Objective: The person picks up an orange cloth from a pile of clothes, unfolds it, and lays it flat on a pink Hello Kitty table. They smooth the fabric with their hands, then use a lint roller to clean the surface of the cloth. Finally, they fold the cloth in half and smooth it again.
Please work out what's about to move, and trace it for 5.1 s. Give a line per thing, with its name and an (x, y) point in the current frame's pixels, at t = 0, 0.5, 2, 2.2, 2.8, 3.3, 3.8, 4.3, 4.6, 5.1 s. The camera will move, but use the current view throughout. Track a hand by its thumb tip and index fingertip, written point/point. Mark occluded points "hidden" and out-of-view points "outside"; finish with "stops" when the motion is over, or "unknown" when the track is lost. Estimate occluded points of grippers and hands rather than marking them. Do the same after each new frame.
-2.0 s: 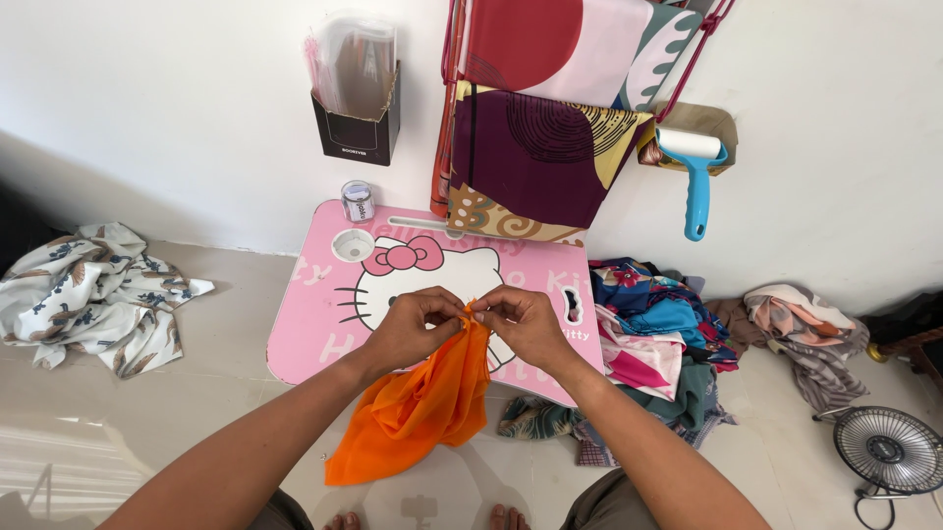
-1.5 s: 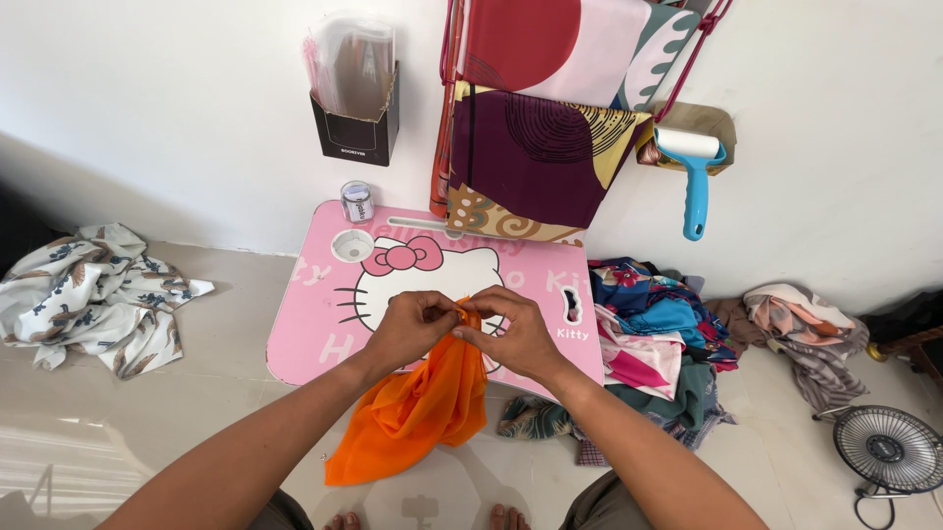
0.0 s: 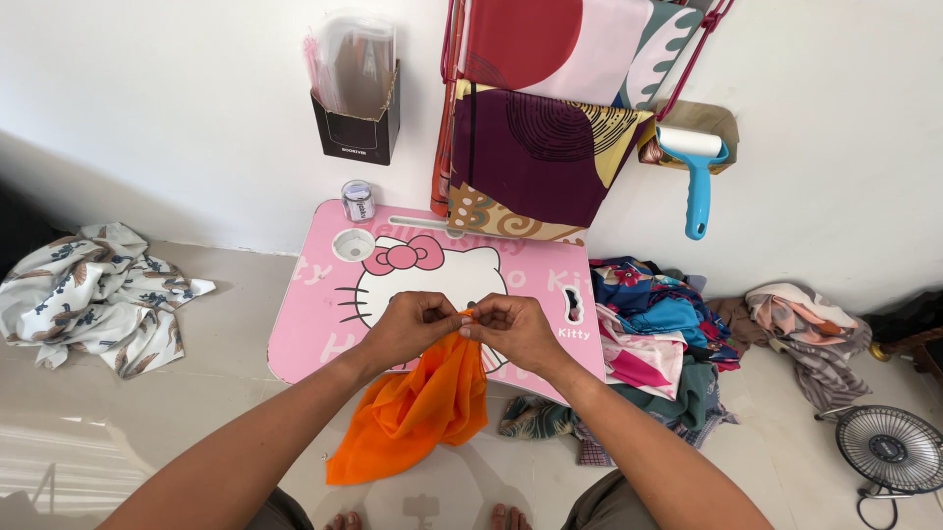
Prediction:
orange cloth: (420, 408) (417, 408) (420, 406) (421, 401) (445, 387) (470, 370) (484, 362) (447, 351) (426, 346) (419, 344)
left hand: (463, 323)/(456, 328) (463, 327)/(460, 331) (469, 329)/(469, 339) (470, 328)/(467, 338) (455, 353)/(452, 362) (436, 359)/(430, 367) (372, 397)/(352, 391) (297, 281)/(279, 318) (271, 269)/(264, 265) (239, 264)/(244, 252)
right hand: (463, 334)/(466, 322) (467, 327)/(469, 318) (479, 306)/(481, 303) (498, 297)/(499, 295) (556, 268)/(555, 269) (609, 247)/(606, 246) (668, 245)/(666, 245) (649, 259)/(649, 257) (629, 264)/(630, 261) (614, 269)/(614, 267)

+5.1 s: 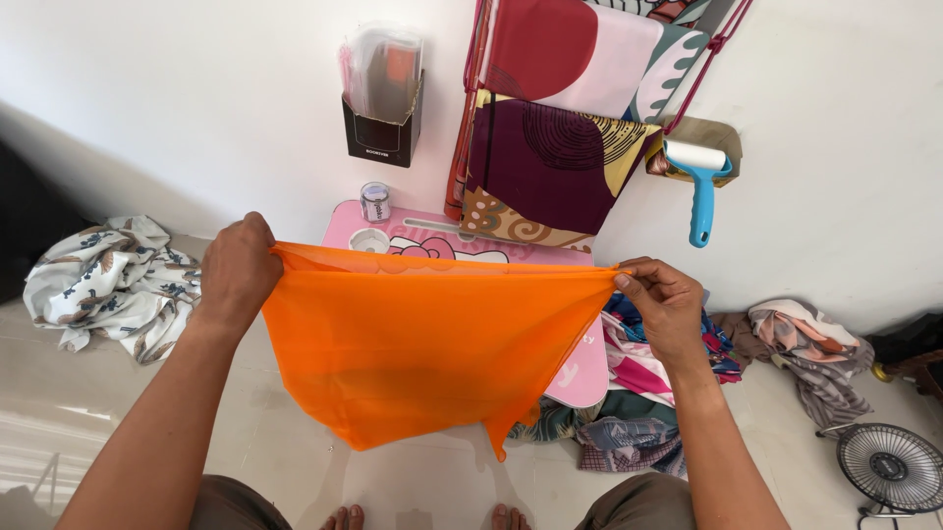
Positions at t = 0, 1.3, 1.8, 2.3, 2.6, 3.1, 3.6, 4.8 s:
orange cloth: (427, 342) (449, 339) (446, 340) (437, 341) (435, 340) (417, 334) (424, 336) (439, 336)
left hand: (259, 258)/(264, 246) (272, 265)/(289, 268) (282, 264)/(285, 248) (256, 253)/(265, 245) (250, 256)/(271, 253) (233, 251)/(246, 245) (246, 242)/(238, 254) (264, 254)/(268, 246)
right hand: (619, 276)/(620, 274) (648, 260)/(648, 258) (650, 258)/(651, 257) (637, 266)/(638, 263) (635, 274)/(634, 267) (618, 296)/(618, 284) (625, 284)/(628, 274) (630, 269)/(633, 265)

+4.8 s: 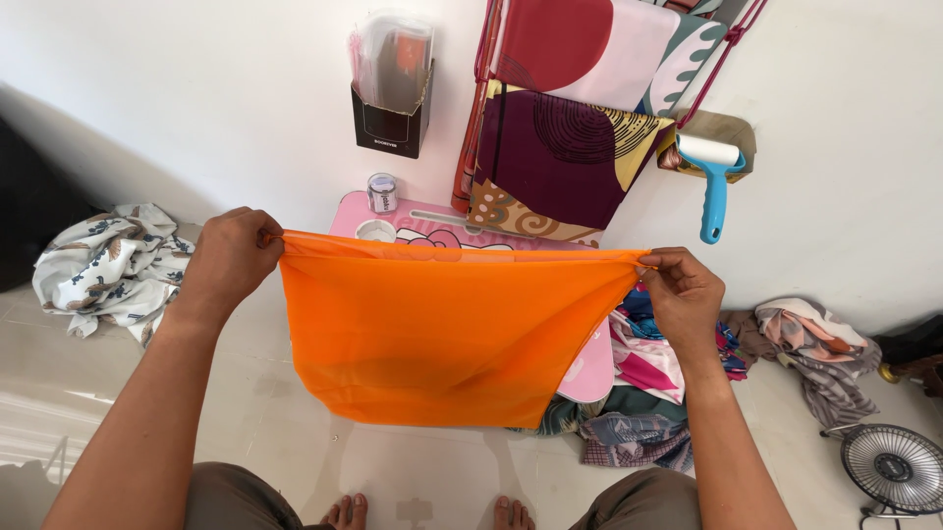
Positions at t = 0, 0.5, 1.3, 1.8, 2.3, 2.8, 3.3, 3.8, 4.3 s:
orange cloth: (445, 328) (445, 332) (468, 321) (451, 317) (445, 298) (435, 305) (459, 314) (437, 323) (434, 308)
left hand: (272, 243)/(276, 235) (268, 246)/(267, 236) (291, 265)/(280, 255) (271, 236)/(268, 224) (216, 202)/(194, 166) (196, 196)/(191, 163) (97, 170)/(93, 135) (79, 161)/(52, 117) (161, 153)/(144, 135)
right hand: (638, 265)/(642, 261) (644, 266)/(645, 261) (699, 257)/(706, 249) (691, 263)/(700, 251) (730, 263)/(738, 241) (711, 262)/(713, 242) (860, 251)/(861, 237) (858, 240)/(869, 224) (749, 223)/(756, 217)

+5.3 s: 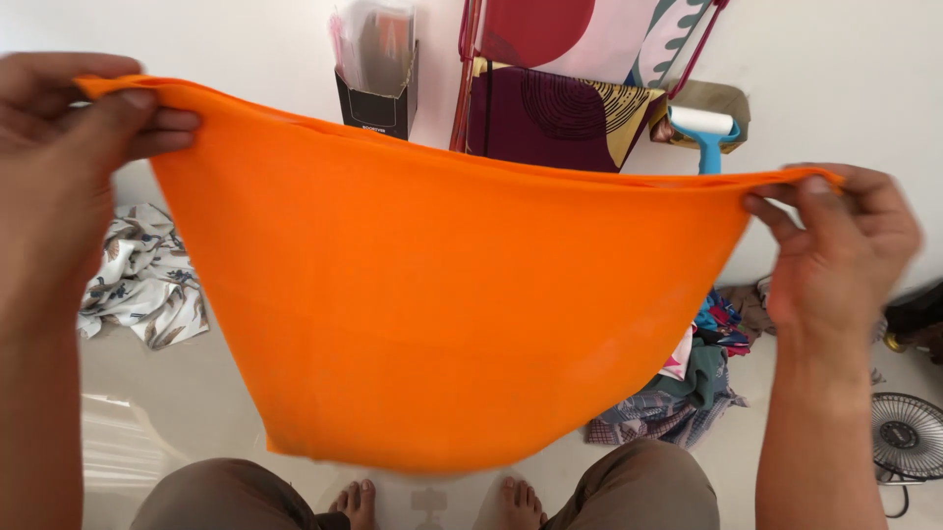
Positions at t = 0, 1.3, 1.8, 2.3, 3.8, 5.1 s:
orange cloth: (442, 291) (471, 284) (449, 344) (458, 327) (450, 274) (451, 324)
right hand: (814, 187)/(827, 176) (807, 219)/(813, 209) outside (805, 225)/(811, 217) (673, 177)/(674, 172) (610, 387)/(607, 378)

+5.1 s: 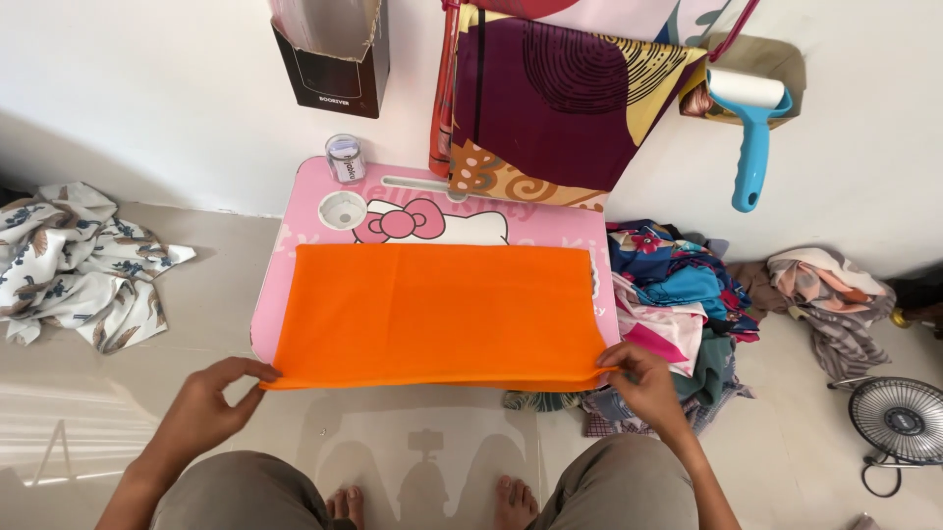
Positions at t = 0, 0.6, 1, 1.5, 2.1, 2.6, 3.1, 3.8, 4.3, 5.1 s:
orange cloth: (438, 317) (442, 311) (441, 276) (442, 270) (447, 272) (450, 276) (440, 274) (437, 272) (436, 276) (438, 307)
left hand: (257, 394)/(270, 378) (348, 298)/(339, 259) (346, 283)/(338, 247) (311, 324)/(321, 314) (304, 320)/(293, 302) (322, 305)/(327, 289) (296, 292)/(299, 271) (268, 296)/(281, 284) (282, 341)/(294, 328) (306, 370)/(328, 355)
right hand: (608, 378)/(605, 369) (528, 297)/(531, 263) (528, 284)/(529, 246) (461, 315)/(449, 271) (367, 340)/(367, 307) (334, 340)/(344, 294) (468, 304)/(456, 277) (612, 293)/(597, 270) (596, 321)/(579, 310) (562, 380)/(558, 341)

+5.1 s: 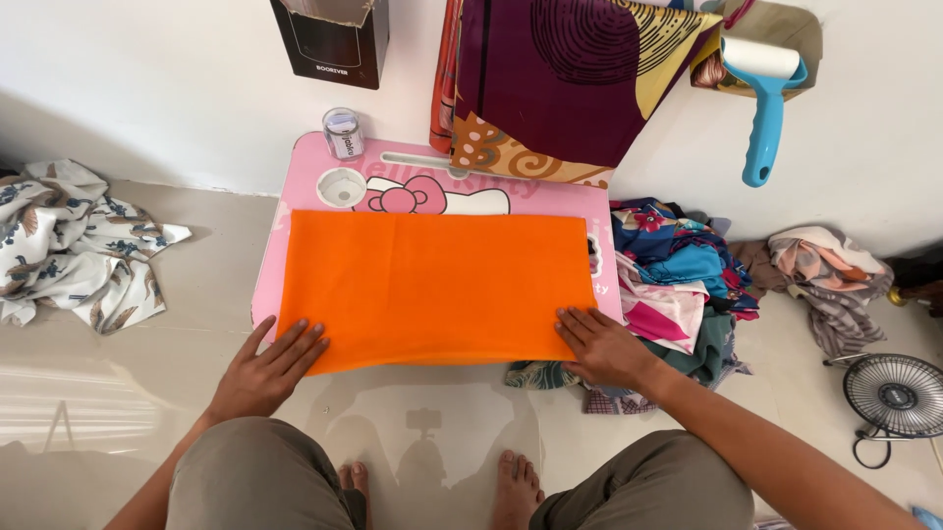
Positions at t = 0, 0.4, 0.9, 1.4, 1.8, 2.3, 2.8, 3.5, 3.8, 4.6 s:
left hand: (306, 354)/(328, 339) (280, 353)/(297, 336) (210, 202)/(212, 186) (314, 218)/(304, 198) (314, 224)/(312, 218) (308, 199)/(307, 201) (313, 209)/(313, 204) (321, 196)/(314, 182) (292, 184)/(287, 177) (192, 178)/(205, 186)
right hand: (563, 363)/(560, 324) (577, 352)/(575, 338) (658, 245)/(646, 232) (592, 237)/(595, 224) (574, 248)/(574, 240) (580, 233)/(580, 229) (575, 240)/(575, 221) (588, 225)/(589, 219) (598, 216)/(594, 213) (679, 222)/(667, 213)

